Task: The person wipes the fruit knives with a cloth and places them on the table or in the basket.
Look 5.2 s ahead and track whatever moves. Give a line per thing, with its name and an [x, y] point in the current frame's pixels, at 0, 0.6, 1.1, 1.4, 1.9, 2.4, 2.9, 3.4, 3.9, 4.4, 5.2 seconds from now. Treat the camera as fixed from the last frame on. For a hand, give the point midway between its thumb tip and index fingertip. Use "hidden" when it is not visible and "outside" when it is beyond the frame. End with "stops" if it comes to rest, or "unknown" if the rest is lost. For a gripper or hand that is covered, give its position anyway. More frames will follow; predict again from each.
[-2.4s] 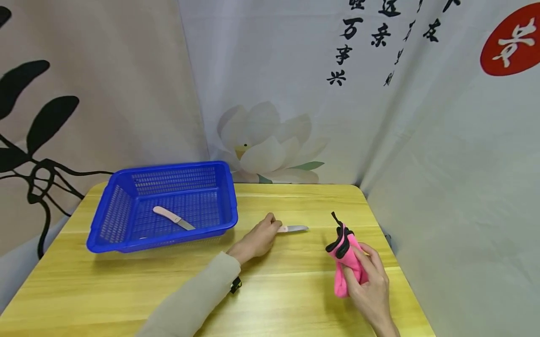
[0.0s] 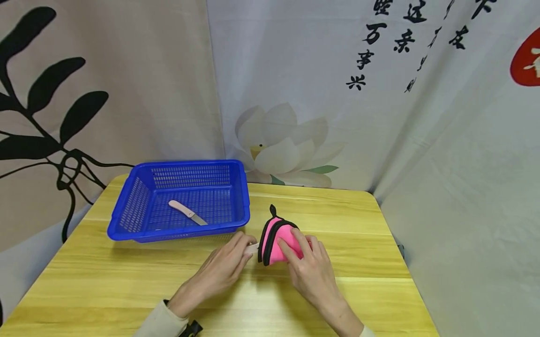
pink cloth with black trim: [279, 242] [291, 236] [270, 245] [270, 245] [281, 241] [292, 236] [275, 242] [273, 244] [288, 242] [286, 240] [277, 243]
right hand: [279, 247] [293, 244] [272, 251] [272, 250] [282, 246] [294, 244] [277, 249] [275, 250] [290, 248] [289, 247] [279, 249]

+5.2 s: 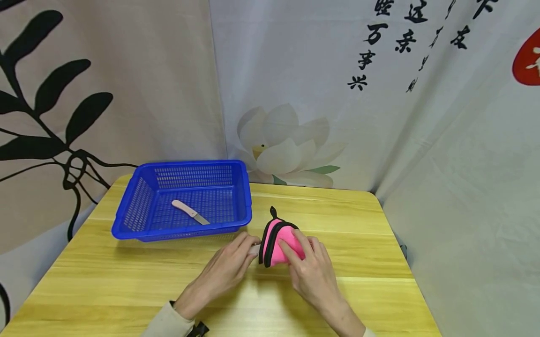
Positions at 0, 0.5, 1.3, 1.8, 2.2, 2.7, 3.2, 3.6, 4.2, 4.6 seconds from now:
pink-handled fruit knife: [256, 249] [262, 247] [263, 245] [262, 243] [263, 243] hidden hidden hidden [266, 257] [267, 254]
pink cloth with black trim: [279, 242] [288, 238] [300, 235] [304, 233] [296, 237] [284, 244] [276, 250] [279, 246] [291, 235] [303, 230]
left hand: [254, 248] [253, 248] [253, 248] [254, 248] [255, 248] [259, 253] [262, 254] [259, 263] stops
right hand: [281, 249] [290, 245] [302, 242] [305, 242] [297, 245] [284, 250] [277, 255] [279, 251] [291, 241] [303, 237]

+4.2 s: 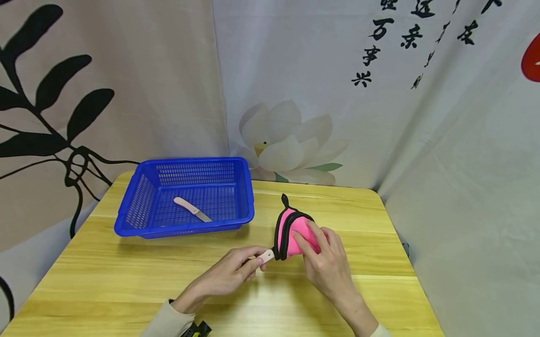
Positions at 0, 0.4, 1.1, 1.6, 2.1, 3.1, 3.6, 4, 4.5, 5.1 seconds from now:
pink cloth with black trim: [294, 233] [306, 228] [277, 248] [289, 240] [298, 234] [292, 241] [291, 239] [290, 236] [306, 229] [275, 247]
right hand: [294, 240] [306, 235] [276, 253] [288, 244] [298, 239] [292, 247] [292, 246] [292, 243] [306, 238] [275, 251]

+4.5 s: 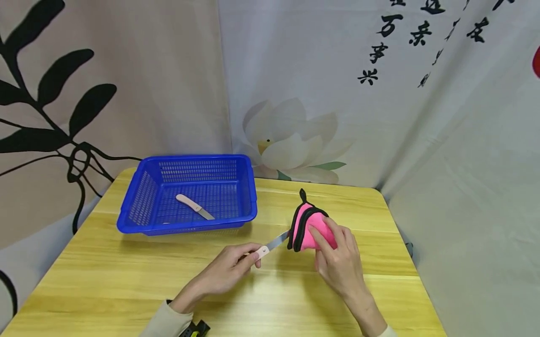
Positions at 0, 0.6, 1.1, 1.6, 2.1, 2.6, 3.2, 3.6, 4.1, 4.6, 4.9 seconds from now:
pink-handled fruit knife: [267, 248] [267, 251] [266, 254] [270, 252] [260, 247] [242, 226] [220, 204] [217, 196] [214, 210] stops
pink cloth with black trim: [310, 228] [278, 246] [290, 238] [297, 234] [307, 232] [313, 235] [317, 241] [319, 243] [320, 245] [316, 243] [308, 237]
left hand: [258, 257] [260, 258] [262, 259] [259, 261] [249, 255] [232, 231] [211, 209] [208, 199] [202, 192] [211, 197] [222, 211]
right hand: [309, 237] [279, 251] [289, 243] [298, 240] [307, 239] [313, 243] [316, 248] [318, 251] [317, 251] [313, 249] [308, 244]

